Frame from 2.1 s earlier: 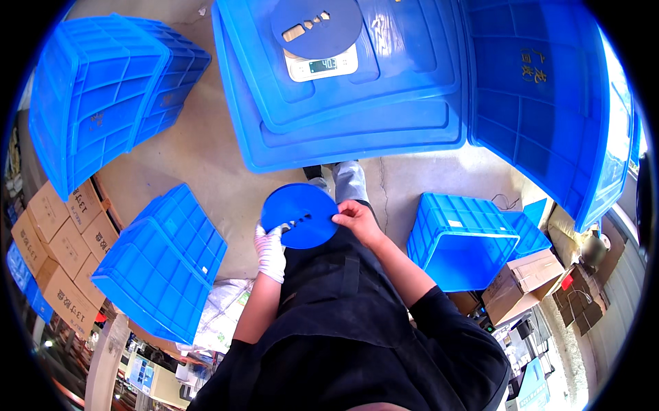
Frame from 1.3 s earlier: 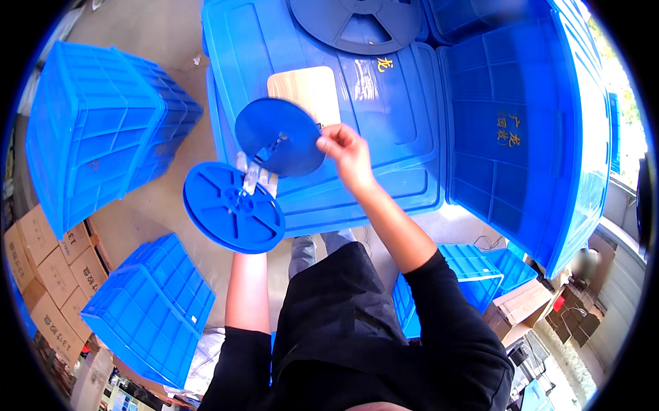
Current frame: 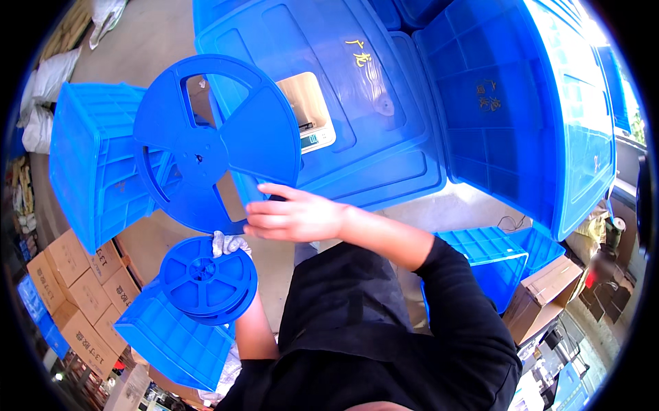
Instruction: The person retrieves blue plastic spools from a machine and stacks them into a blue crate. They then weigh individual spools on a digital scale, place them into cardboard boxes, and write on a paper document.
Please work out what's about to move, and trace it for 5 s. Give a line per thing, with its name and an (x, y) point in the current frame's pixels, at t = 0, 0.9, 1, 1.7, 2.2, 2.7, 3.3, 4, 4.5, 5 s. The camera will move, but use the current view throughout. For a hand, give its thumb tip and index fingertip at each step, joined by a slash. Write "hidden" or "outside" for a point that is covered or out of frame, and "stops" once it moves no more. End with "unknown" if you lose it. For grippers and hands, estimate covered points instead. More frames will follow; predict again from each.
small blue ribbed spool: (204, 274) (187, 306) (187, 307) (348, 404) (410, 404) outside outside outside outside outside
small blue smooth spool: (214, 291) (188, 306) (187, 305) (337, 394) (403, 397) (422, 404) outside outside outside outside
large blue three-window spool: (214, 146) (218, 231) (228, 233) (432, 387) (474, 379) (515, 382) outside outside outside outside
white digital scale: (307, 111) (328, 234) (330, 252) (317, 390) outside outside (433, 373) (442, 368) outside hidden
left hand: (214, 236)/(217, 241) (200, 279)/(204, 288) (205, 277)/(208, 286) (370, 397)/(366, 401) (426, 397)/(424, 401) (448, 409)/outside (437, 381)/(437, 380) (398, 392)/(397, 390) outside outside
right hand: (276, 224)/(258, 211) (336, 233)/(346, 226) (338, 256)/(347, 249) (313, 397)/(313, 394) outside outside (433, 379)/(429, 378) (438, 377)/(436, 374) outside outside

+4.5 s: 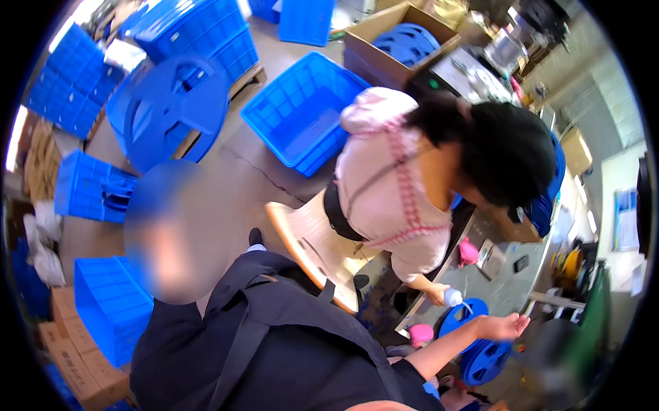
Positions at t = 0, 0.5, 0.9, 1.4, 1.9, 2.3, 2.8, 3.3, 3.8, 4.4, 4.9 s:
small blue ribbed spool: (125, 202) (115, 181) (142, 189) (127, 237) (112, 263) (93, 256) (75, 259) (81, 293) (87, 319) (121, 386) outside
small blue smooth spool: (122, 210) (112, 190) (142, 182) (131, 239) (111, 265) (93, 256) (75, 259) (81, 292) (86, 317) (120, 385) outside
large blue three-window spool: (175, 113) (123, 117) (126, 144) (113, 154) (62, 201) (51, 250) (62, 290) (72, 319) (85, 348) (119, 401) outside
left hand: (162, 183)/(162, 181) (133, 170)/(137, 165) (132, 182)/(134, 177) (129, 237)/(130, 239) (109, 261)/(107, 265) (93, 264)/(93, 270) (76, 273)/(83, 279) (81, 307)/(84, 312) (91, 334)/(95, 340) (124, 393)/(128, 396) outside
right hand: (518, 312)/(527, 314) (161, 164)/(142, 143) (166, 161)/(155, 158) (122, 153)/(125, 158) (64, 174)/(66, 182) (52, 223)/(51, 229) (60, 276)/(62, 281) (62, 311)/(62, 315) (89, 349)/(87, 348) (110, 397)/(109, 396) (111, 398)/(114, 399)

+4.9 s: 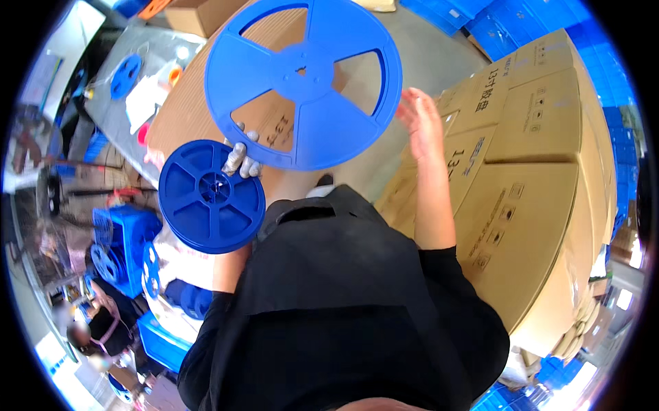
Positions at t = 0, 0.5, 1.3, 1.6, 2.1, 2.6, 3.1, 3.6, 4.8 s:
small blue ribbed spool: (212, 194) (298, 21) outside outside outside outside outside outside outside
small blue smooth spool: (211, 198) (296, 23) outside outside outside outside outside outside outside
large blue three-window spool: (303, 77) outside outside outside outside outside (228, 20) stops
left hand: (239, 152)/(242, 135) outside outside outside outside outside outside outside outside
right hand: (422, 97)/(411, 90) (451, 13)/(436, 9) outside outside outside outside (229, 5)/(229, 8) outside outside

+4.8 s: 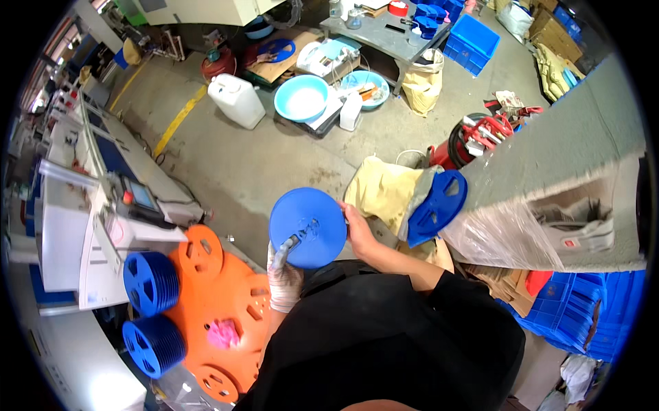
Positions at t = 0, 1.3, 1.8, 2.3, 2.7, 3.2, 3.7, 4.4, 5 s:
small blue ribbed spool: (308, 227) (325, 355) outside outside outside outside outside outside outside
small blue smooth spool: (308, 227) (324, 355) outside outside outside outside outside outside outside
left hand: (282, 245)/(281, 232) (330, 366)/(326, 370) outside outside outside outside outside outside outside
right hand: (347, 203)/(334, 200) (304, 307)/(306, 306) (350, 398)/(350, 395) outside outside outside outside outside outside

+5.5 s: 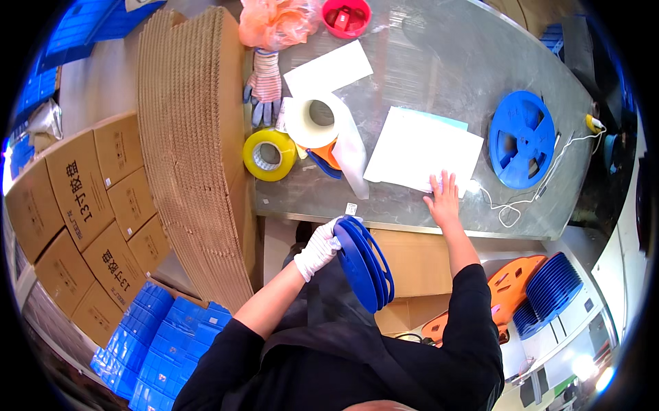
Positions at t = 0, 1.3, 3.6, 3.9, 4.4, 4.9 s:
small blue ribbed spool: (364, 263) (238, 339) (420, 391) (417, 393) (412, 382) (411, 379)
small blue smooth spool: (356, 266) (234, 346) (420, 391) (417, 393) (412, 382) (411, 379)
white paper document: (424, 151) (431, 166) stops
left hand: (343, 244)/(357, 220) (261, 332)/(275, 325) (421, 388)/(422, 387) (420, 391)/(421, 388) (412, 379)/(414, 377) (412, 375)/(412, 373)
right hand: (427, 198)/(432, 175) (300, 342)/(300, 335) (409, 392)/(407, 391) (391, 393)/(391, 391) (406, 391)/(406, 391) (413, 387)/(412, 386)

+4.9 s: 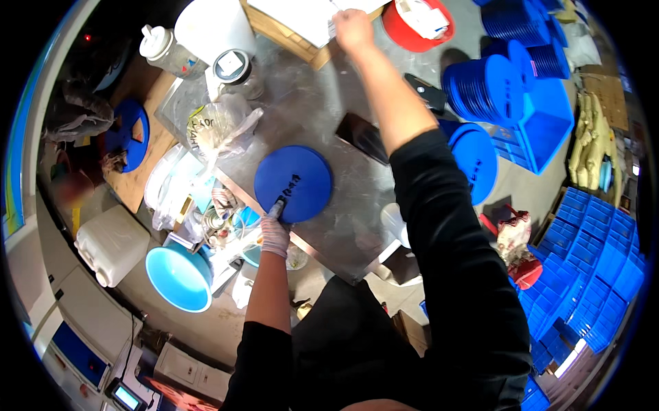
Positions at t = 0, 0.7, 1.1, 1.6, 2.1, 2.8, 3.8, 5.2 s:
small blue ribbed spool: (293, 183) (303, 173) (303, 173) hidden hidden hidden hidden hidden
small blue smooth spool: (293, 183) (303, 173) (303, 173) hidden hidden hidden hidden hidden
white pen: (336, 12) (336, 99) (318, 179) (219, 382) (193, 408) outside outside outside
left hand: (281, 199)/(282, 196) (279, 334)/(274, 327) (314, 371)/(316, 368) (290, 382)/(290, 376) (285, 375)/(286, 373) outside outside outside
right hand: (338, 18)/(342, 19) (336, 108)/(338, 94) (324, 196)/(315, 178) (229, 382)/(208, 382) (200, 407)/(188, 410) outside outside outside

